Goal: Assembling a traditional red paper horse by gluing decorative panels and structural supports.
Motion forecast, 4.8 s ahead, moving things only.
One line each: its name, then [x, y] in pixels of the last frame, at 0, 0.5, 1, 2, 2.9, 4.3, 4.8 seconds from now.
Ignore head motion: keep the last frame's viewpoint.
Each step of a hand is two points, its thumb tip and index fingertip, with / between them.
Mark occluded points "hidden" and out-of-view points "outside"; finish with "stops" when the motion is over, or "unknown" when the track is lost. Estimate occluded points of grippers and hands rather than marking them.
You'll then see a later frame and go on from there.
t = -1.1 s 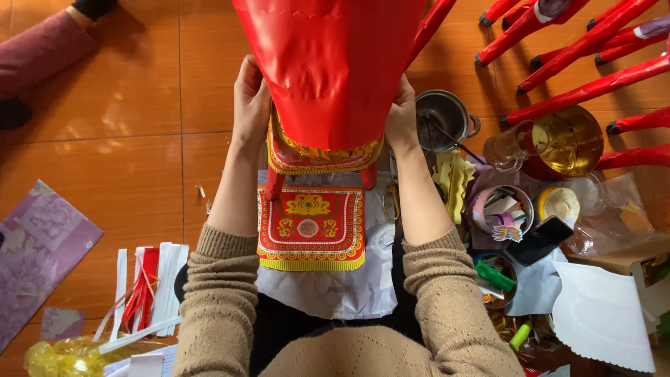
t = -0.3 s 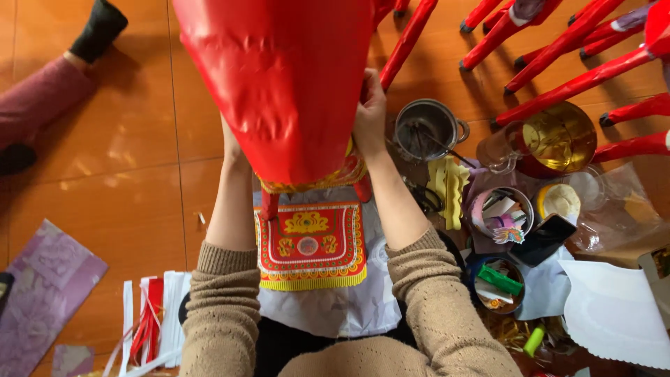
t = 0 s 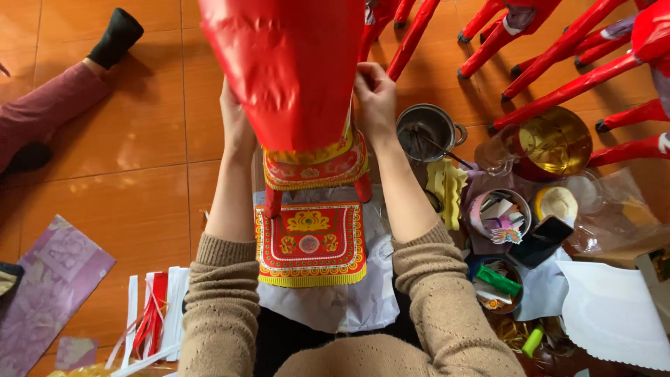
red paper horse with decorative panels: [298, 89] [304, 107] [310, 127] [292, 96] [307, 114] [249, 118] [282, 154]
left hand: [265, 81]/[254, 63] [276, 125]/[268, 120] [263, 157]/[249, 141] [362, 200]/[368, 189] [277, 223]/[271, 216] [265, 166]/[260, 153] [251, 216]/[249, 207]
right hand: [351, 71]/[350, 69] [345, 87]/[359, 52] [392, 81]/[403, 60] [365, 165]/[369, 152] [391, 153]/[388, 144] [254, 173]/[261, 155] [343, 244]/[343, 237]

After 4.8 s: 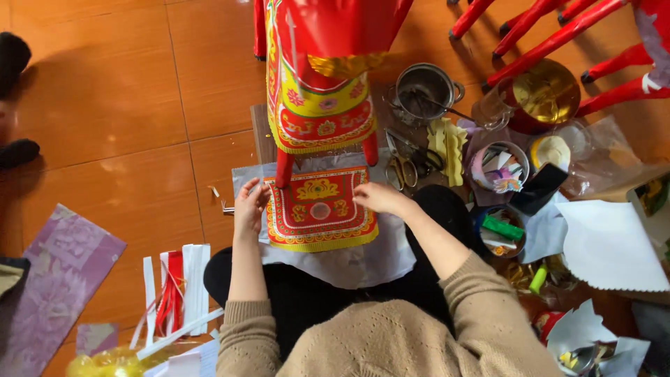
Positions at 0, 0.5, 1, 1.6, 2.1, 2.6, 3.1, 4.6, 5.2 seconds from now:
long thin glue brush: [448, 109] [448, 109] [448, 109] [448, 109] [448, 109] [448, 109] [448, 109] [448, 109] [420, 113]
left hand: [260, 186]/[257, 178] [286, 121]/[266, 100] [246, 113]/[225, 88] [341, 120]/[329, 79] [317, 108]/[333, 81] [327, 107]/[335, 113] [326, 119]/[327, 87] [269, 231]/[272, 223] [287, 208]/[290, 201]
right hand: [354, 202]/[353, 198] [348, 221]/[346, 222] [359, 225]/[355, 227] [354, 236]/[354, 238] [356, 233]/[354, 236] [358, 235]/[356, 237] [359, 237]/[356, 236] [430, 122]/[428, 112] [427, 132]/[420, 127]

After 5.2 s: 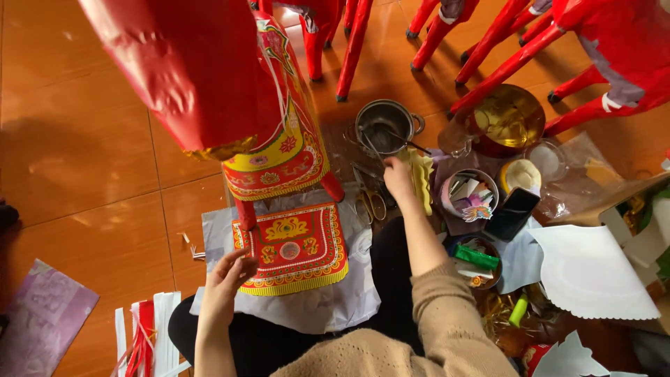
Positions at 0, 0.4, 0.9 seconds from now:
long thin glue brush: [377, 151] [357, 142] [297, 168]
left hand: [240, 261]/[246, 251] [217, 199]/[210, 166] [207, 139]/[167, 99]
right hand: [387, 168]/[381, 163] [398, 157]/[385, 141] [373, 146]/[366, 134]

